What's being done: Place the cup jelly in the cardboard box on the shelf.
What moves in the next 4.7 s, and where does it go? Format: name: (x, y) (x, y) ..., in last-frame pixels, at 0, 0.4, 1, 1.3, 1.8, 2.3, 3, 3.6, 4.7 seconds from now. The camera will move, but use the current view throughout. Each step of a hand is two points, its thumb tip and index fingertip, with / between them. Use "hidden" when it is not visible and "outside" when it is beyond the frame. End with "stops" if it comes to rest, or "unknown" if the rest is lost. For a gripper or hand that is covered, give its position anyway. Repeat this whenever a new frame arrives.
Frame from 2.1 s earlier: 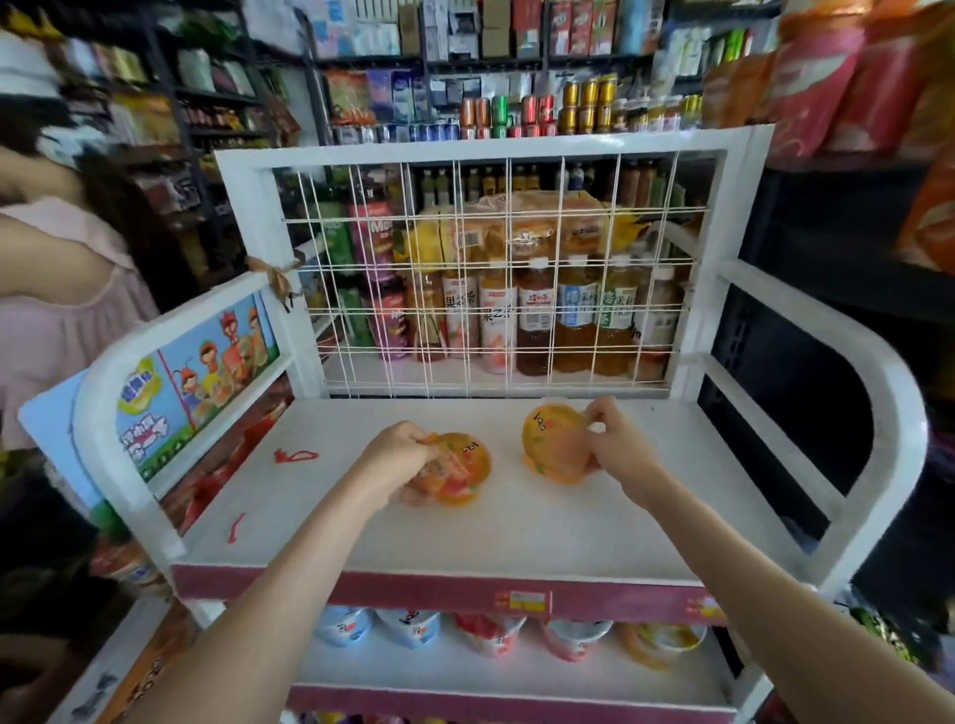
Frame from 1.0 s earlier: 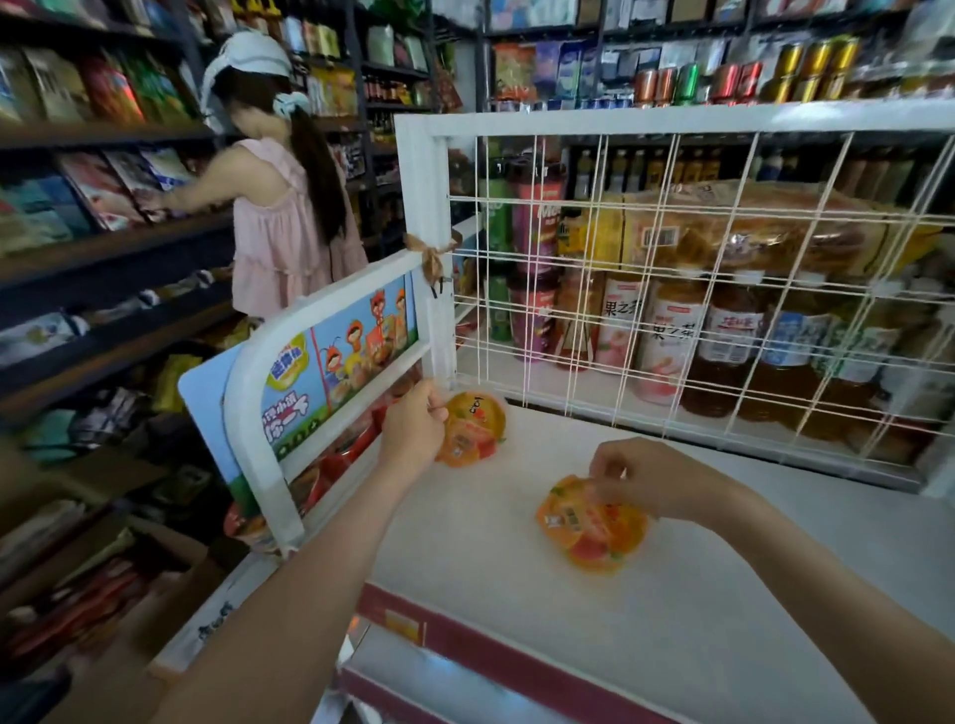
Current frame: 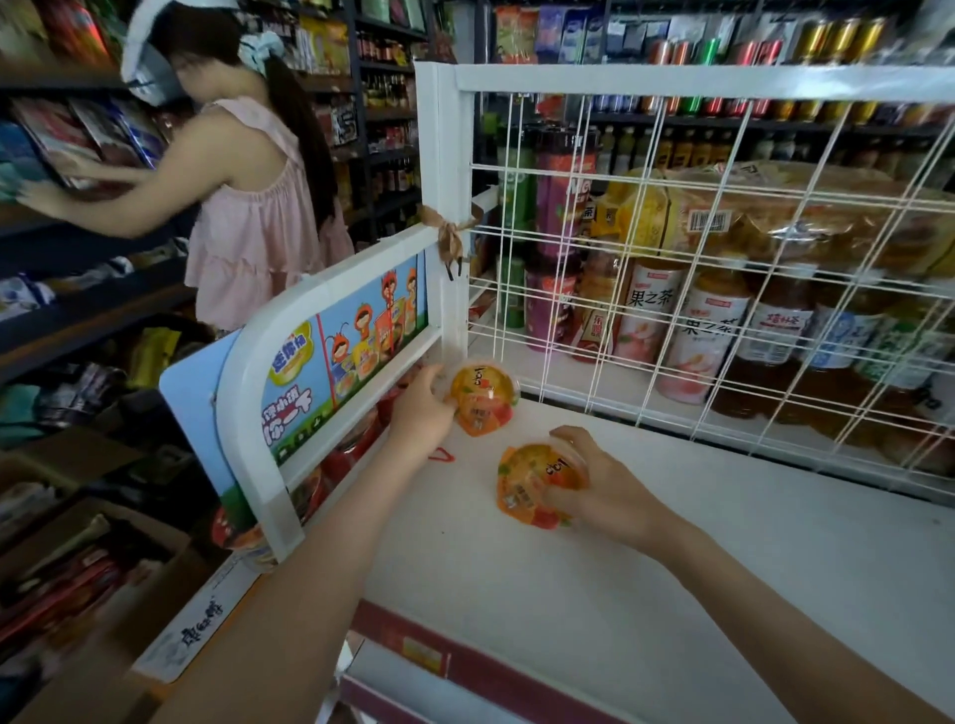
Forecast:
orange fruit jelly cup: (482, 399) (478, 392) (485, 387) (473, 378) stops
orange fruit jelly cup: (540, 484) (480, 464) (466, 436) (459, 432) (468, 417) (460, 410) (460, 418) stops
left hand: (463, 390)/(447, 362) (464, 447)/(451, 443) (440, 409)/(433, 413) (435, 396)/(433, 405) (515, 430)/(427, 375) (499, 424)/(433, 374) (490, 453)/(428, 377) outside outside
right hand: (531, 488)/(544, 433) (483, 449)/(490, 409) (515, 387)/(515, 360) (502, 387)/(485, 350) (505, 396)/(494, 355) (506, 395)/(498, 351) (507, 439)/(511, 392) outside outside

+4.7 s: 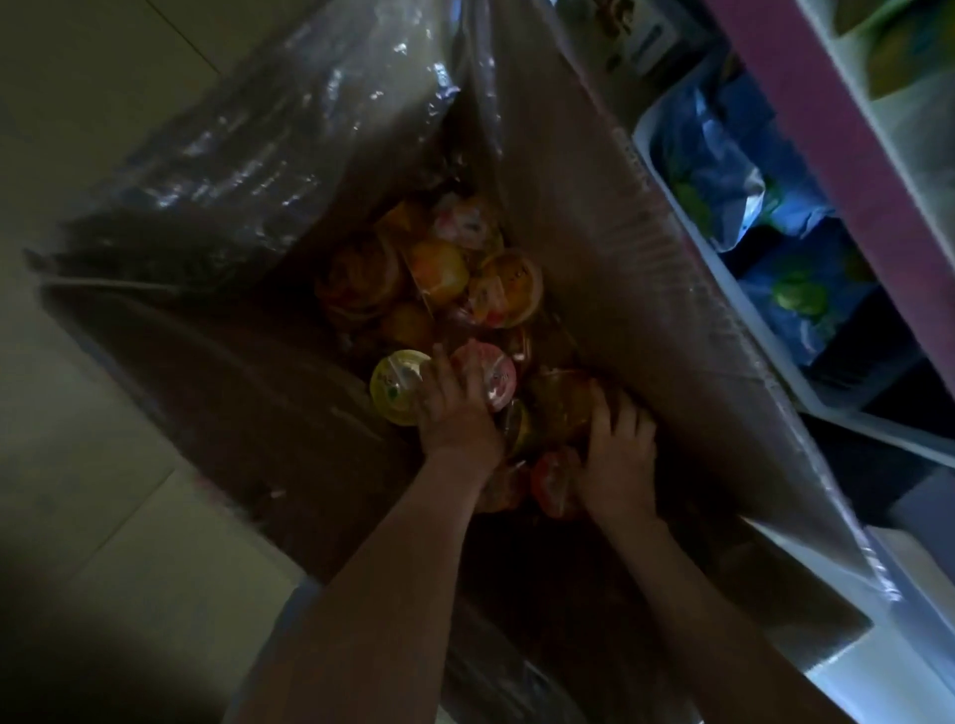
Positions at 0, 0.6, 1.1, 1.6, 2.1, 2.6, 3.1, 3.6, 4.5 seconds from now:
left hand: (502, 424)/(463, 337) (516, 409)/(467, 338) unknown
right hand: (564, 462)/(593, 393) (595, 435)/(599, 422) unknown

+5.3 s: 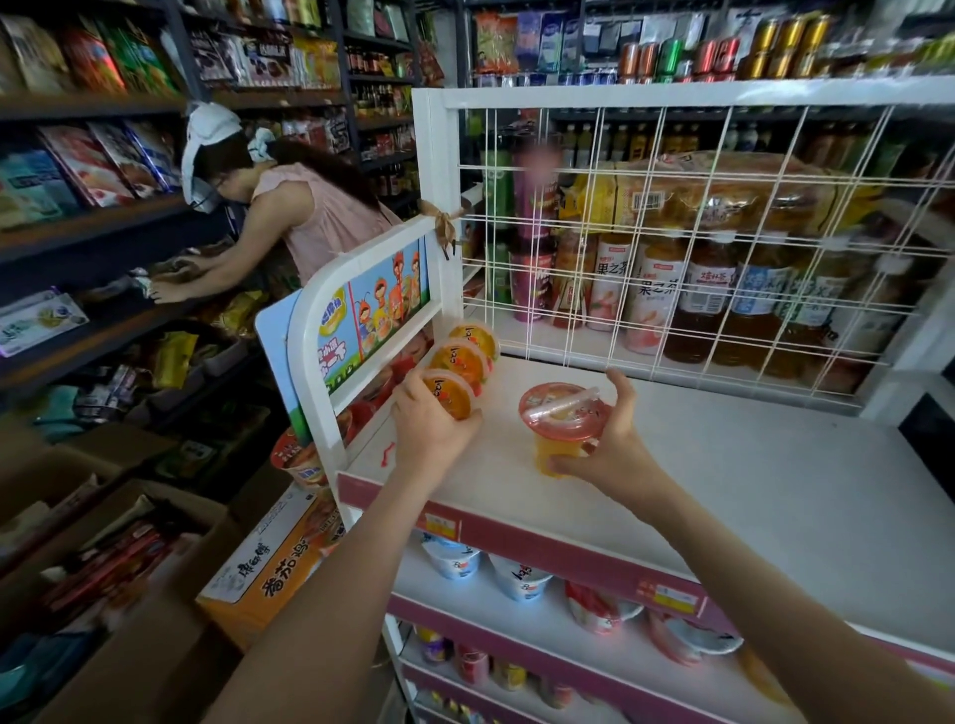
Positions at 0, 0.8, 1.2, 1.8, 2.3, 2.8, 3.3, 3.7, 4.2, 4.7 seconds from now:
tall red-lidded jelly cup: (564, 424) (569, 424) (745, 407) (836, 399) stops
left hand: (481, 411)/(418, 370) (499, 407)/(443, 352) (660, 421)/(649, 402) (729, 425)/(718, 402) (689, 529)/(685, 493) outside outside outside outside outside
right hand: (548, 467)/(595, 373) (563, 462)/(564, 425) (718, 437)/(735, 401) (801, 413)/(824, 389) (729, 531)/(759, 503) outside outside outside outside outside

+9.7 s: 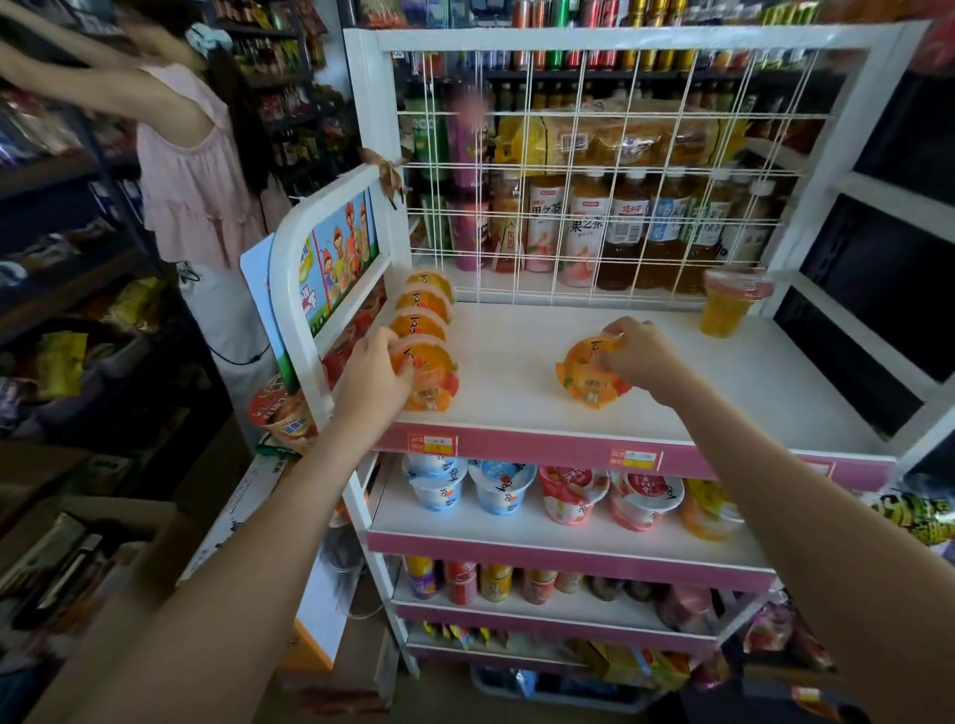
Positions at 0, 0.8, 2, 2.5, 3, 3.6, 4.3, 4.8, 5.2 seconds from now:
orange fruit jelly cup: (594, 370) (548, 356) (515, 297) stops
left hand: (411, 358)/(397, 344) (437, 342)/(423, 307) (516, 310)/(489, 271) (608, 491)/(612, 449) outside/(529, 710) outside outside outside outside
right hand: (596, 356)/(603, 335) (578, 333)/(572, 325) (523, 312)/(532, 274) (614, 482)/(601, 434) outside outside outside outside outside

